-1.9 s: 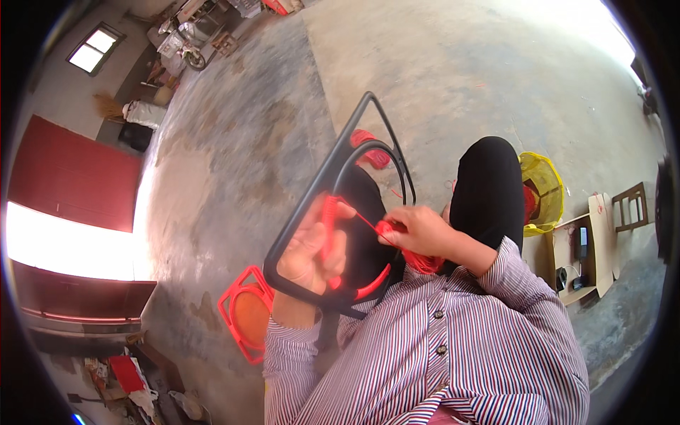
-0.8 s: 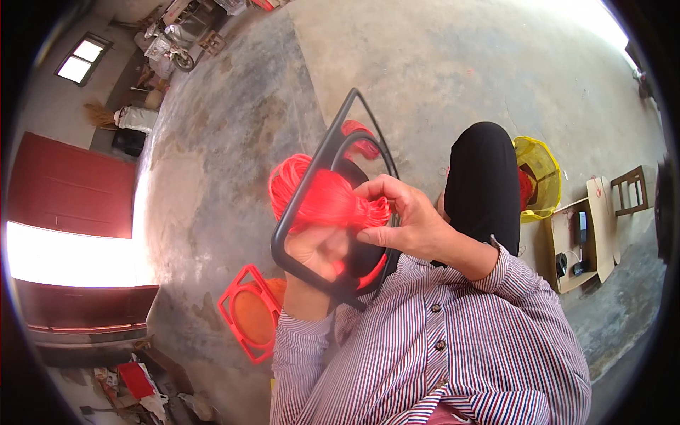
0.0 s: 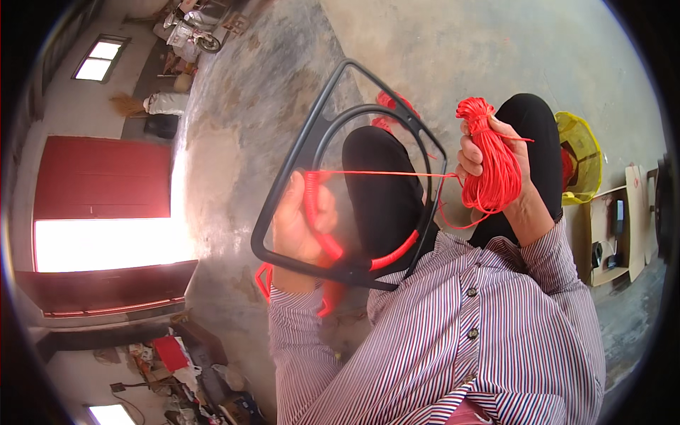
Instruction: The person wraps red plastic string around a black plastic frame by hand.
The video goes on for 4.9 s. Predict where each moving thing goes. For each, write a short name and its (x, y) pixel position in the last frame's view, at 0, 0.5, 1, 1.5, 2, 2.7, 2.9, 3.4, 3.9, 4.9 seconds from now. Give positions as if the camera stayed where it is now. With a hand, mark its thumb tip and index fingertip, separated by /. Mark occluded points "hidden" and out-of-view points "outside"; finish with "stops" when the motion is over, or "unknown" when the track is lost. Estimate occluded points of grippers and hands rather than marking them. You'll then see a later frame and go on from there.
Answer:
black plastic frame with inner ring: (359, 183) (371, 182) (373, 184) (366, 187) (370, 185) (413, 180) (426, 185) (376, 180) (370, 183) (447, 194)
bundle of red plastic string: (488, 157) (483, 162) (480, 164) (480, 166) (454, 189) (381, 170) (378, 194) (339, 182) (500, 130) (397, 223)
left hand: (289, 176)/(324, 174) (305, 177)/(336, 201) (317, 174)/(348, 187) (311, 179)/(332, 199) (317, 171)/(341, 196) (328, 189)/(395, 179) (342, 181)/(418, 184) (354, 201)/(359, 164) (324, 211)/(341, 157) (361, 191)/(429, 196)
right hand: (494, 118)/(473, 130) (488, 122)/(466, 136) (484, 123)/(465, 137) (482, 125)/(465, 143) (441, 158)/(429, 158) (370, 145)/(355, 140) (373, 161)/(367, 163) (408, 193)/(394, 166) (531, 99)/(497, 84) (381, 192)/(372, 202)

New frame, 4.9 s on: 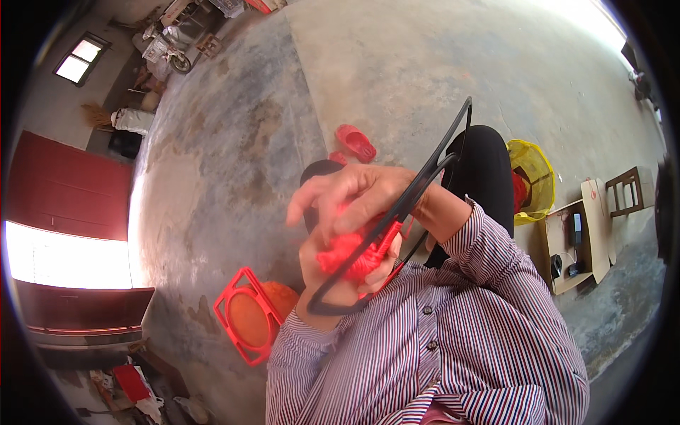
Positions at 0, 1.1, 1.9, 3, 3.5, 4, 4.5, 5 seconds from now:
black plastic frame with inner ring: (399, 218) (327, 209) (326, 209) (340, 203) (350, 204) (392, 210) (371, 205) (340, 205)
bundle of red plastic string: (354, 246) (444, 172) (392, 225) (394, 228) (371, 230) (344, 215) (335, 222) (359, 207)
left hand: (320, 217)/(383, 220) (295, 227)/(290, 194) (275, 211)/(307, 210) (284, 217)/(319, 212) (304, 239)/(335, 210) (334, 223)/(373, 229) (328, 238)/(349, 203) (316, 230)/(320, 187)
right hand: (338, 218)/(330, 228) (447, 149)/(420, 141) (377, 203)/(375, 198) (378, 200)/(373, 199) (344, 209)/(345, 203) (330, 204)/(305, 208) (344, 183)/(332, 173) (394, 217)/(390, 181)

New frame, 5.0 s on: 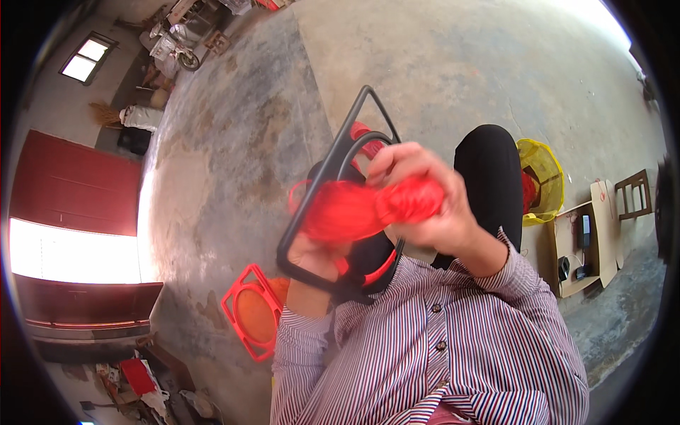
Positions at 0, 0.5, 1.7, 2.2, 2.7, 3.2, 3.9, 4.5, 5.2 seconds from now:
black plastic frame with inner ring: (348, 204) (340, 209) (369, 192) (351, 194) (337, 198) (340, 200) (340, 206) (336, 203) (332, 227)
bundle of red plastic string: (367, 208) (486, 97) (371, 149) (407, 209) (432, 253) (433, 268) (432, 270) (432, 258) (476, 200)
left hand: (323, 229)/(329, 186) (299, 238)/(298, 206) (322, 256)/(318, 229) (312, 247)/(307, 220) (294, 243)/(289, 217) (286, 231)/(313, 219) (285, 227)/(309, 239) (251, 234)/(286, 197) (277, 226)/(286, 227)
right hand: (402, 218)/(398, 182) (501, 89)/(486, 67) (386, 155)/(369, 154) (409, 184)/(408, 187) (433, 208)/(430, 228) (412, 263)/(419, 270) (415, 261)/(424, 270) (425, 227)/(417, 242) (496, 164)/(471, 162)

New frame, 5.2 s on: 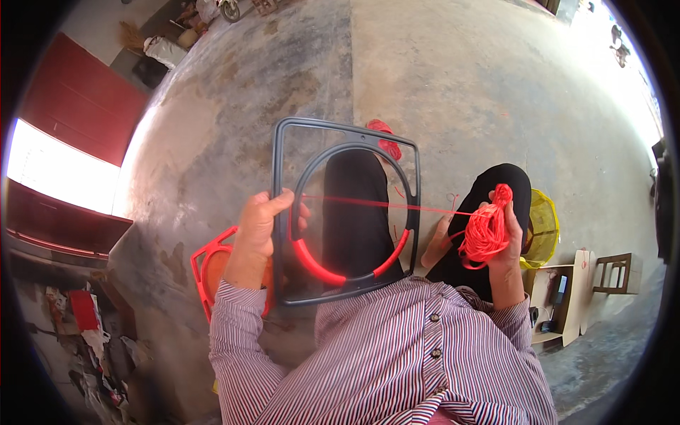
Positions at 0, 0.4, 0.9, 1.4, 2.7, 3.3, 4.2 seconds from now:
black plastic frame with inner ring: (347, 210) (390, 215) (407, 214) (425, 220) (404, 210) (428, 217) (397, 214)
bundle of red plastic string: (487, 228) (431, 206) (390, 202) (400, 187) (400, 196) (406, 207) (516, 219)
left hand: (292, 192)/(299, 196) (348, 210)/(352, 209) (374, 222)/(367, 173) (385, 243)/(383, 169) (378, 228)/(378, 194) (389, 246)/(385, 163) (358, 219)/(354, 208)
right hand: (514, 202)/(492, 193) (446, 205)/(438, 169) (437, 170)/(422, 177) (406, 163)/(384, 164) (401, 187)/(404, 174) (411, 164)/(392, 169) (527, 191)/(510, 201)

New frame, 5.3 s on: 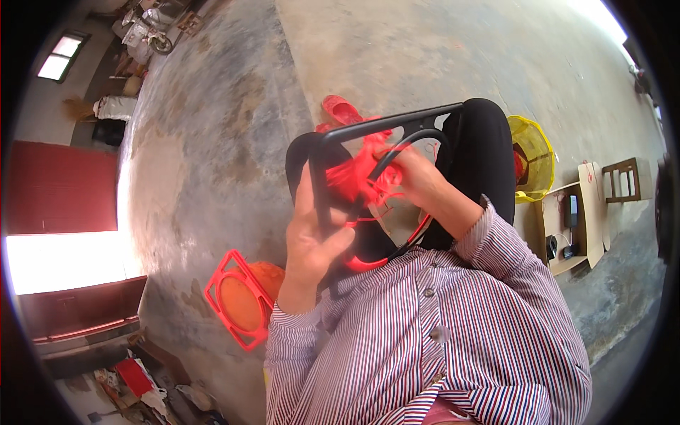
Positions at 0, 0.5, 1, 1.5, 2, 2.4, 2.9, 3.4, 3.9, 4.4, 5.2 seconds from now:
black plastic frame with inner ring: (385, 193) (364, 194) (376, 193) (388, 192) (365, 193) (377, 192) (359, 195) (363, 193) (374, 191) (380, 192) (361, 190)
bundle of red plastic string: (363, 172) (449, 165) (364, 185) (355, 179) (428, 202) (447, 139) (428, 154) (369, 193) (346, 186) (374, 173) (408, 179)
left hand: (351, 225)/(329, 186) (326, 213)/(320, 204) (357, 220)/(353, 199) (359, 233)/(328, 162) (333, 211)/(323, 191) (342, 206)/(341, 195) (319, 207)/(316, 193) (329, 206)/(327, 196) (344, 218)/(321, 165) (348, 225)/(338, 199) (333, 212)/(328, 195)
right hand: (382, 153)/(370, 155) (468, 141)/(442, 145) (357, 179)/(354, 158) (373, 144)/(361, 150) (461, 190)/(421, 192) (478, 111)/(457, 112) (457, 127)/(434, 129) (386, 190)/(366, 162) (399, 146)/(379, 145) (396, 153)/(381, 154) (413, 167)/(395, 153)

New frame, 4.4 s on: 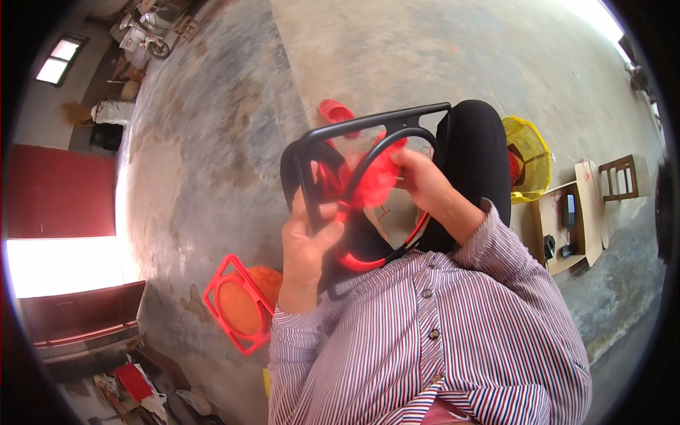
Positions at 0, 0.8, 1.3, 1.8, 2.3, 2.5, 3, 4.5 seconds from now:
black plastic frame with inner ring: (377, 193) (358, 192) (383, 197) (370, 192) (351, 199) (361, 194) (378, 193) (379, 194)
bundle of red plastic string: (372, 175) (405, 181) (354, 191) (419, 194) (509, 115) (427, 148) (348, 194) (370, 186)
left hand: (346, 226)/(336, 201) (331, 214)/(326, 197) (351, 240)/(346, 216) (338, 217)/(337, 205) (311, 212)/(309, 201) (325, 213)/(322, 198) (354, 227)/(336, 175) (353, 216)/(317, 155)
right hand: (393, 155)/(378, 156) (410, 168)/(391, 154) (368, 165)/(354, 170) (448, 176)/(421, 168) (530, 100)/(514, 82) (438, 140)/(420, 119) (397, 155)/(375, 168) (374, 186)/(364, 155)

